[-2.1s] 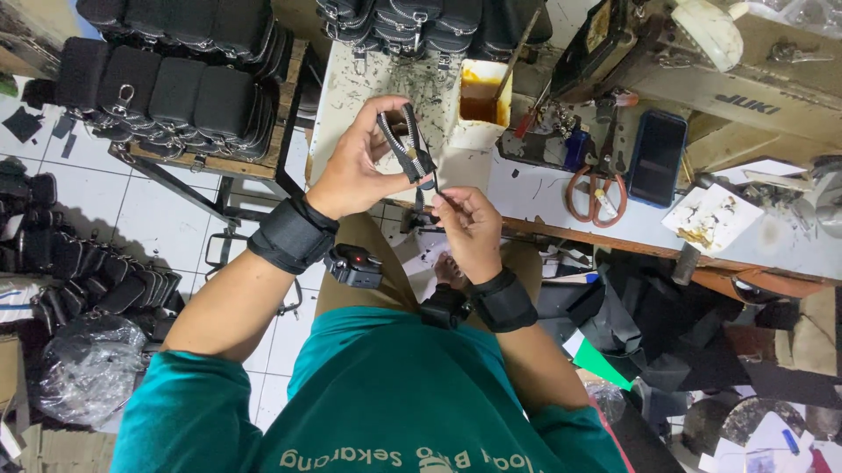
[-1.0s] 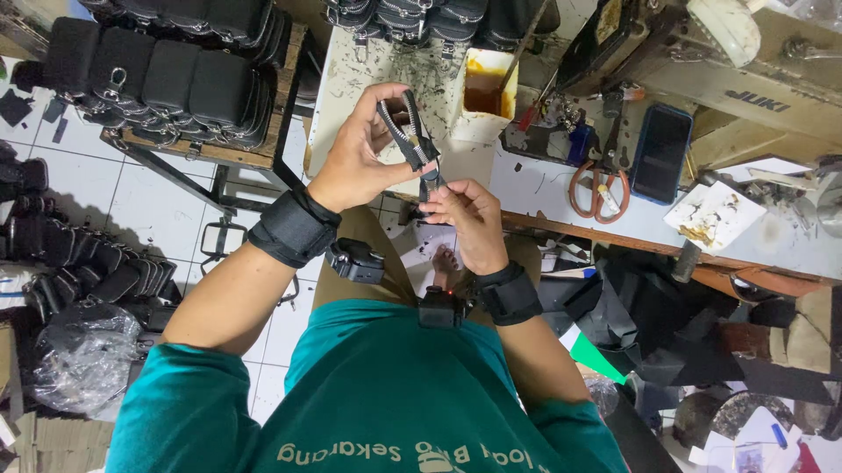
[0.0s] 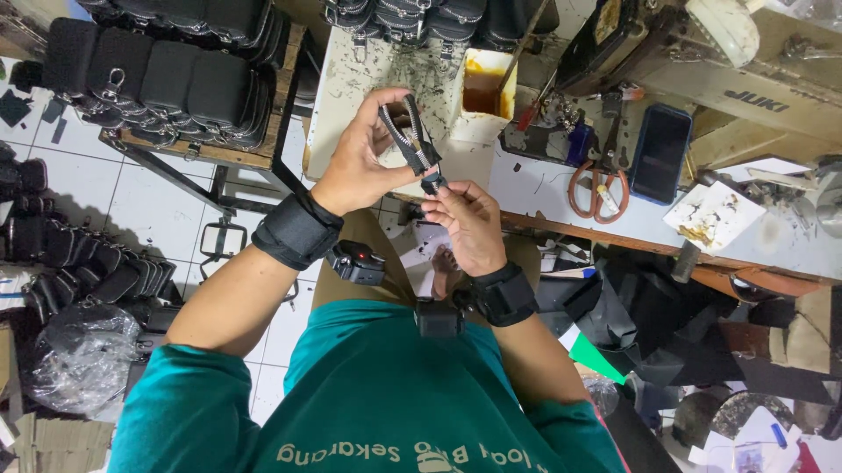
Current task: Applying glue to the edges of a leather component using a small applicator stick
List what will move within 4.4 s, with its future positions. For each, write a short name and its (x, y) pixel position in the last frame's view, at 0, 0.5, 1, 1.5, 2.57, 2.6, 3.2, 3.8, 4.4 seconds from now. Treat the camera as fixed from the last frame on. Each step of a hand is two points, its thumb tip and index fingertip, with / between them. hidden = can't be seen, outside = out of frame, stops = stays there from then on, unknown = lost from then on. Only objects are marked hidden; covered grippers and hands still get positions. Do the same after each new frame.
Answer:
black and white zippered leather pouch: (409, 135) (411, 137) (408, 136) (412, 152) (409, 131) (410, 133) (423, 144) (414, 142) (410, 142)
left hand: (431, 171)/(411, 98) (428, 169)/(413, 102) (431, 150)/(409, 99) (443, 155)/(418, 137) (431, 153)/(415, 84) (432, 156)/(416, 84) (429, 171)/(429, 101) (418, 169)/(420, 101) (410, 173)/(414, 103)
right hand: (443, 193)/(444, 190) (442, 193)/(446, 185) (435, 198)/(434, 184) (434, 189)/(437, 180) (436, 200)/(431, 192) (436, 201)/(431, 192) (448, 194)/(446, 195) (506, 170)/(510, 159) (526, 148)/(530, 129)

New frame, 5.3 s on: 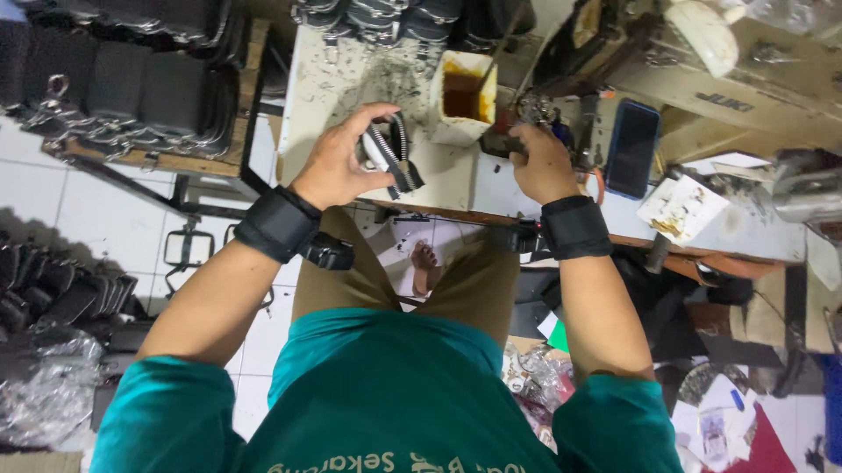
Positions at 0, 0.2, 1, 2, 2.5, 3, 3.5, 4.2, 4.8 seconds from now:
small white glue applicator stick: hidden hidden (588, 192) (479, 90) (480, 89) (467, 163) (434, 191) hidden hidden
right hand: (515, 152)/(514, 130) (557, 158)/(555, 139) (584, 202)/(588, 189) (487, 92)/(478, 81) (492, 87)/(484, 70) (487, 166)/(483, 148) (438, 193)/(427, 183) (444, 191)/(425, 175) (429, 194)/(425, 191)

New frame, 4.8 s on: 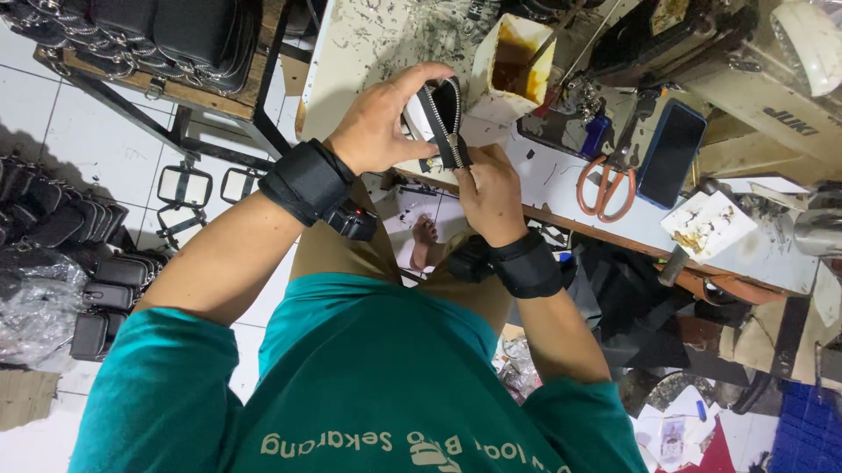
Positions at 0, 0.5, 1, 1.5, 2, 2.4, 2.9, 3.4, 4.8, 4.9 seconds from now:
black and white zippered leather pouch: (437, 121) (439, 122) (440, 122) (439, 123) (437, 123) (436, 123) (439, 122) (435, 121) (401, 64) (403, 71)
small white glue applicator stick: hidden hidden hidden hidden hidden (433, 172) (453, 171) (448, 171) (548, 72) (558, 89)
left hand: (433, 147)/(451, 75) (434, 150)/(451, 77) (438, 151)/(450, 77) (434, 150)/(450, 77) (434, 149)/(451, 79) (435, 151)/(449, 79) (440, 148)/(452, 75) (435, 149)/(451, 74) (421, 97)/(391, 4) (426, 92)/(398, 7)
right hand: (460, 169)/(454, 165) (449, 173)/(443, 162) (457, 178)/(441, 169) (454, 180)/(436, 169) (451, 174)/(437, 159) (447, 183)/(434, 172) (471, 173)/(454, 150) (464, 178)/(461, 182) (552, 73)/(551, 58) (568, 89)/(564, 75)

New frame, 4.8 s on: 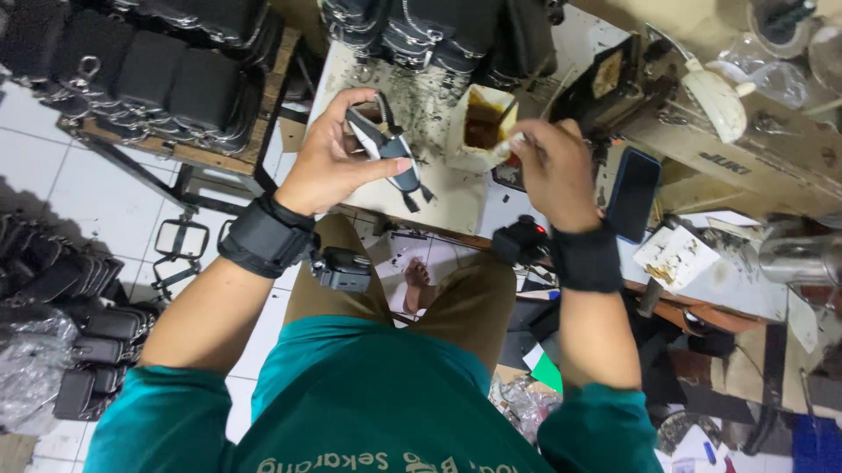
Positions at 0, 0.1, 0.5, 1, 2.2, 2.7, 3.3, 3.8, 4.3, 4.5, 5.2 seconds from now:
black and white zippered leather pouch: (384, 143) (386, 149) (402, 167) (403, 174) (405, 177) (405, 177) (408, 183) (406, 178) (422, 258) (424, 264) (423, 190)
small white glue applicator stick: (510, 143) (517, 158) (475, 215) (446, 219) (452, 210) (435, 223) (453, 212) (448, 228) (536, 170) (511, 168) (530, 169)
left hand: (402, 169)/(374, 97) (405, 165)/(380, 100) (422, 176)/(391, 110) (422, 175)/(388, 121) (424, 178)/(391, 134) (426, 177)/(393, 132) (427, 187)/(398, 136) (424, 180)/(397, 134) (436, 268)/(465, 203) (434, 275)/(467, 212) (392, 290)/(436, 196)
right hand: (513, 144)/(511, 132) (526, 158)/(521, 147) (492, 225)/(487, 214) (462, 226)/(448, 216) (484, 227)/(458, 215) (458, 233)/(439, 225) (482, 220)/(462, 210) (472, 237)/(452, 233) (570, 183)/(544, 173) (532, 177)/(510, 165) (537, 183)/(524, 165)

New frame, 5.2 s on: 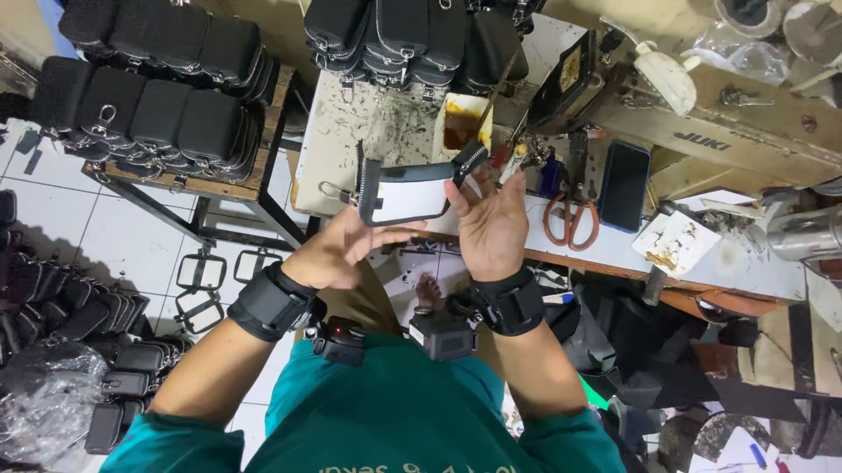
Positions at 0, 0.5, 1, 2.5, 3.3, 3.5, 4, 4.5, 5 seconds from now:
black and white zippered leather pouch: (409, 192) (363, 177) (377, 185) (379, 191) stops
small white glue applicator stick: (512, 164) (509, 145) (476, 128) (426, 202) (409, 214) (411, 215) (415, 196) (408, 210) (415, 210)
left hand: (385, 285)/(417, 193) (365, 197)/(351, 155) (367, 199)/(364, 170) (371, 205)/(364, 193) stops
right hand: (521, 177)/(506, 161) (534, 147)/(532, 146) (478, 127)/(478, 119) (429, 202)/(428, 198) (420, 212)/(409, 211) (424, 215)/(417, 215) (426, 201)/(415, 197) (423, 207)/(410, 209) (427, 211)/(417, 211)

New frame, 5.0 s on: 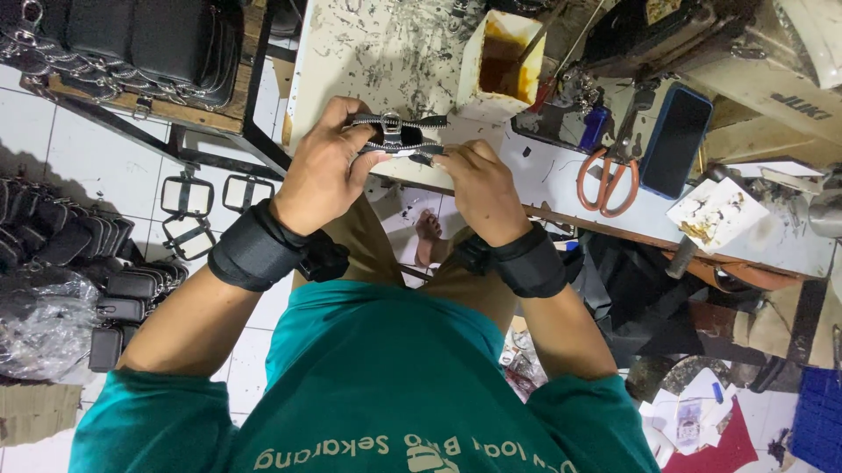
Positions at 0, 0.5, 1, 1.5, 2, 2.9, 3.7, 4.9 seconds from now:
black and white zippered leather pouch: (395, 137) (393, 137) (394, 136) (394, 137) (395, 136) (353, 103) (390, 129) (395, 166)
small white glue applicator stick: (433, 159) (437, 155) (440, 149) (436, 158) (441, 152) (519, 56) (449, 168) (406, 210)
left hand: (379, 154)/(376, 137) (379, 155)/(376, 138) (380, 154)/(376, 137) (379, 155)/(376, 138) (379, 154)/(377, 135) (310, 91)/(333, 103) (348, 95)/(366, 113) (373, 126)/(413, 131)
right hand: (448, 162)/(435, 160) (444, 147)/(431, 139) (447, 145)/(434, 138) (446, 152)/(439, 154) (451, 153)/(443, 150) (522, 48)/(518, 39) (469, 172)/(464, 161) (441, 217)/(412, 221)

